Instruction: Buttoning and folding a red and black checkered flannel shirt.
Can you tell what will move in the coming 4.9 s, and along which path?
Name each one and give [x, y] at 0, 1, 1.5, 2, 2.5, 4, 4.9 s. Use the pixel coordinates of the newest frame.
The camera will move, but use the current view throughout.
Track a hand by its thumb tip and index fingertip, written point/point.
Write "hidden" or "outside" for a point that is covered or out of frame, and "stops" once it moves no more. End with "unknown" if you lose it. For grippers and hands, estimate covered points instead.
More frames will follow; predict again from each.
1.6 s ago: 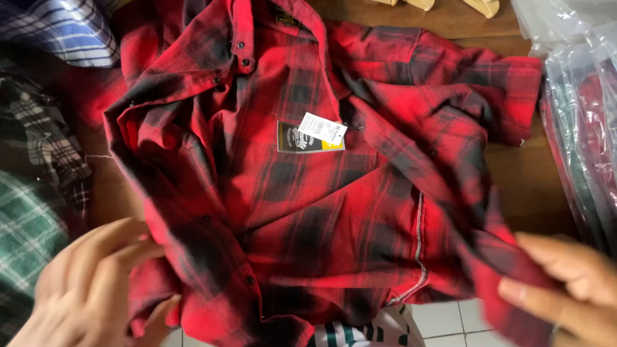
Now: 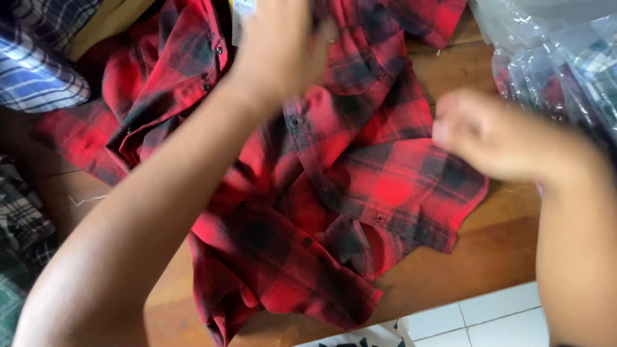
red and black checkered flannel shirt: [284, 145] [270, 155] [270, 158] [277, 165] [311, 165] [316, 186] [324, 193]
left hand: [326, 27]/outside [382, 261]/[371, 234] [396, 219]/[389, 225] [349, 308]/[347, 303] outside/[293, 335] outside outside
right hand: [442, 134]/[443, 115] [431, 252]/[407, 240] [441, 224]/[437, 218] [462, 248]/[466, 217] [481, 304]/[475, 252] unknown

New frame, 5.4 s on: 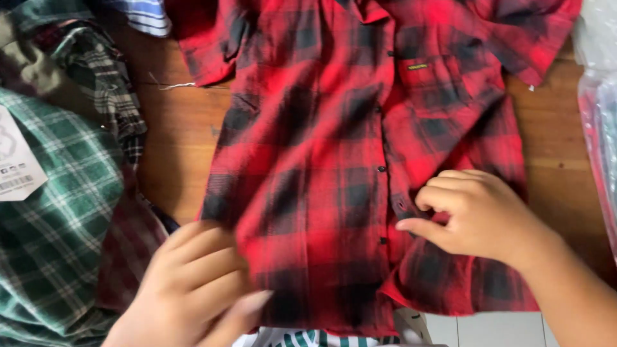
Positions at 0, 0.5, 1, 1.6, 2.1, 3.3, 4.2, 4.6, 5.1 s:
red and black checkered flannel shirt: [376, 145] [371, 132] [367, 138] [364, 146] [365, 147] [361, 157] stops
left hand: [262, 300]/[255, 289] [396, 313]/[383, 261] [383, 267]/[381, 228] [386, 190]/[383, 177] [349, 54]/[344, 40] [347, 64]/[345, 51] [348, 66]/[347, 52] [347, 72]/[348, 59] [349, 76]/[349, 64]
right hand: [407, 218]/[430, 210] [456, 143]/[452, 158] [422, 232]/[440, 176] [444, 190]/[445, 174] [377, 56]/[379, 40] [370, 64]/[373, 39] [366, 72]/[369, 48] [360, 87]/[368, 63] [360, 89]/[367, 64]

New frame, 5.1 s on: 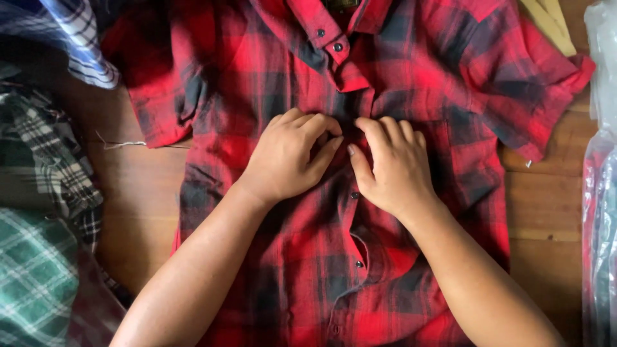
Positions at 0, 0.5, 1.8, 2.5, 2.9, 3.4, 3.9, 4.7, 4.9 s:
red and black checkered flannel shirt: [349, 227] [349, 227] [349, 227] [345, 266] [344, 245] [343, 244] [343, 248] [347, 244] [346, 244]
left hand: [337, 144]/[337, 130] [337, 143]/[337, 131] [330, 158]/[315, 116] [329, 108]/[329, 65] [326, 72]/[318, 61] [314, 36]/[290, 28] [354, 130]/[356, 117] [314, 83]/[317, 59] [319, 95]/[315, 63]
right hand: [350, 150]/[359, 122] [350, 150]/[359, 122] [367, 174]/[377, 133] [347, 101]/[337, 77] [393, 53]/[383, 49] [442, 43]/[441, 32] [409, 42]/[398, 35] [360, 74]/[354, 66] [368, 71]/[364, 66]

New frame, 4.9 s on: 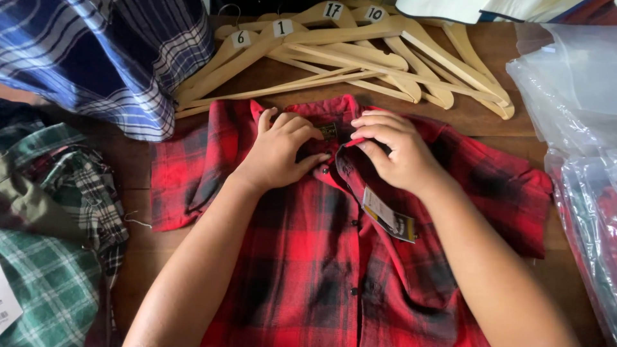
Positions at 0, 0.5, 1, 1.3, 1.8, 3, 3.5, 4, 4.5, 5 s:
left hand: [323, 158]/[319, 136] [333, 144]/[327, 129] [335, 141]/[333, 131] [340, 146]/[337, 141] [337, 141]/[338, 141] [338, 153]/[339, 132] [338, 156]/[342, 144] [332, 145]/[335, 131] [334, 148]/[337, 136] [336, 146]/[336, 139]
right hand: [359, 139]/[355, 136] [337, 153]/[331, 147] [344, 148]/[337, 146] [348, 148]/[341, 150] [345, 146]/[340, 148] [347, 140]/[346, 138] [352, 145]/[356, 143] [340, 147]/[356, 144] [333, 144]/[343, 144] [334, 149]/[341, 145]

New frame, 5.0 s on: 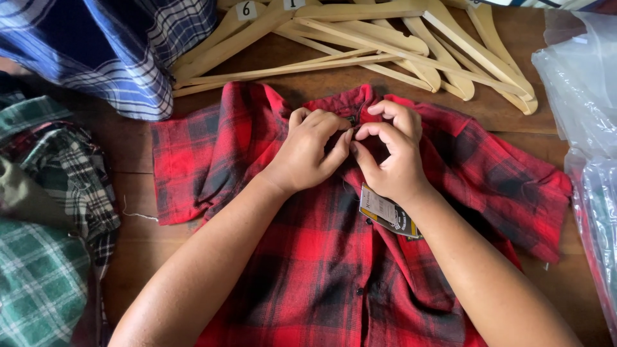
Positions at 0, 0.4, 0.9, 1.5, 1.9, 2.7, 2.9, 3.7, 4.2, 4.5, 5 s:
left hand: [352, 138]/[351, 130] [346, 134]/[349, 125] [353, 141]/[353, 127] [353, 148]/[354, 125] [347, 151]/[347, 120] [354, 139]/[355, 127] [357, 141]/[357, 128] [353, 148]/[354, 131] [349, 139]/[349, 132] [353, 140]/[350, 132] [355, 141]/[351, 132]
right hand: [348, 141]/[357, 137] [356, 136]/[368, 123] [369, 125]/[366, 122] [341, 149]/[349, 123] [366, 128]/[363, 122] [357, 140]/[355, 134] [358, 140]/[356, 136] [360, 138]/[364, 140] [358, 138]/[359, 132] [360, 133]/[360, 131] [361, 132]/[359, 132]

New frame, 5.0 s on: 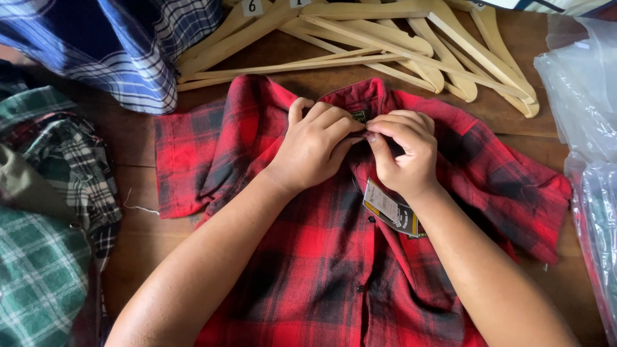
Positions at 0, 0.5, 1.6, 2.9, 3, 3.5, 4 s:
red and black checkered flannel shirt: [359, 277] [360, 276] [358, 275] [351, 270] [350, 267] [349, 267] [346, 269]
left hand: [360, 138]/[358, 128] [356, 129]/[354, 132] [336, 111]/[341, 119] [349, 174]/[343, 138] [348, 175]/[341, 138] [348, 174]/[349, 132] [344, 158]/[346, 136]
right hand: [368, 130]/[366, 129] [363, 135]/[366, 126] [382, 122]/[374, 120] [367, 171]/[379, 150] [374, 198]/[382, 169] [366, 157]/[369, 142] [372, 147]/[365, 152]

